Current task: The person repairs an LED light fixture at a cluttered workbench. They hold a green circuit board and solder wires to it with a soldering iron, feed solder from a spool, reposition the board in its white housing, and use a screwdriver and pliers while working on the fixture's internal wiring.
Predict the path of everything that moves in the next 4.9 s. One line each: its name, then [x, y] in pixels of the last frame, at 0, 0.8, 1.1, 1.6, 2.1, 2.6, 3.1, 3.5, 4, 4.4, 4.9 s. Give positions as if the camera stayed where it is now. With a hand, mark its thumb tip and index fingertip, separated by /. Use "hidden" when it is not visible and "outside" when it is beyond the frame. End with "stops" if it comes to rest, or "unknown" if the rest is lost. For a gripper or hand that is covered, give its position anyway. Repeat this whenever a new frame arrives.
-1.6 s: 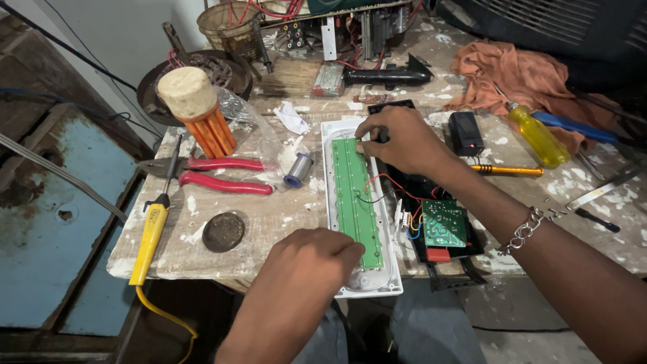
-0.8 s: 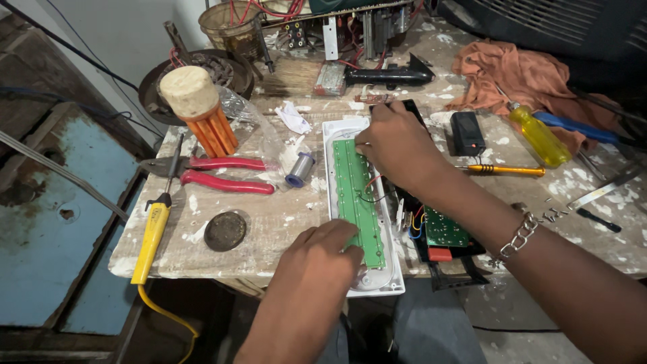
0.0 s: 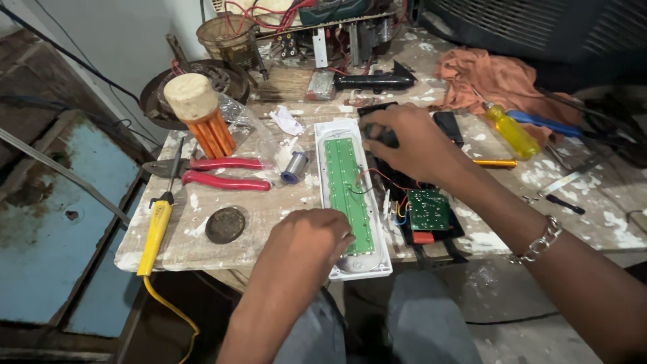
small black battery: [449, 126] [449, 126] [449, 126] [449, 126] [449, 126] [449, 126] [449, 126] [449, 126] [449, 126] [449, 126] [463, 138]
left hand: [349, 241]/[338, 240] [376, 159]/[377, 147] [382, 167]/[382, 158] [384, 162]/[386, 155] [342, 172]/[340, 160] [320, 180]/[320, 153] [336, 156]/[336, 139] [369, 162]/[372, 148] [361, 177]/[362, 162] [391, 158]/[393, 140] [388, 147]/[389, 130]
right hand: [367, 145]/[363, 122] [442, 158]/[436, 148] [444, 156]/[440, 147] [460, 156]/[460, 145] [476, 137]/[476, 133] [482, 135]/[481, 122] [492, 147]/[494, 136] [466, 171]/[462, 159] [458, 194]/[455, 175] [478, 175]/[478, 151] [474, 170]/[441, 120]

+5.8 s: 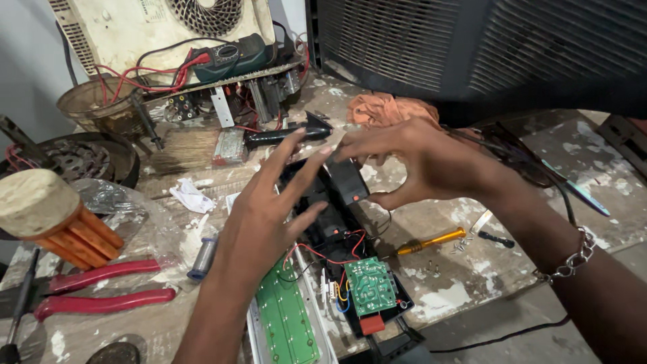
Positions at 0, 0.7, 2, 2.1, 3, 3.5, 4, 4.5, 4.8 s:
small black battery: [348, 181] [318, 206] [313, 207] [311, 208] [306, 203] [302, 204] [286, 205] stops
left hand: [323, 210]/[327, 150] [315, 225]/[324, 178] [343, 214]/[321, 189] [342, 211]/[323, 185] [328, 214]/[303, 190] [316, 220]/[294, 192] [270, 204]/[260, 195] [184, 290]/[168, 283] [63, 350]/[38, 346]
right hand: [372, 205]/[335, 156] [378, 230]/[367, 196] [403, 221]/[396, 193] [391, 218]/[385, 191] [332, 226]/[319, 200] [333, 214]/[322, 188] [350, 163]/[342, 150] [196, 237]/[179, 225] [129, 316]/[89, 319]

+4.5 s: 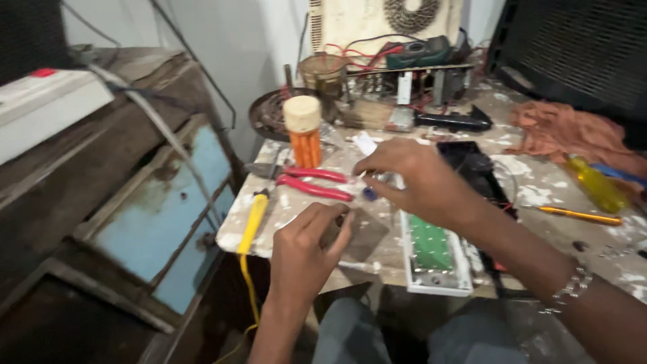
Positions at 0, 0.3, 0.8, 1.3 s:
yellow soldering iron: [258, 207] [258, 207] [270, 197] [266, 199]
left hand: [350, 219]/[343, 209] [265, 227]/[255, 218] [246, 233]/[238, 226] [250, 216]/[244, 207]
right hand: [368, 185]/[360, 172] [300, 226]/[278, 217] [281, 232]/[280, 225] [292, 238]/[273, 230]

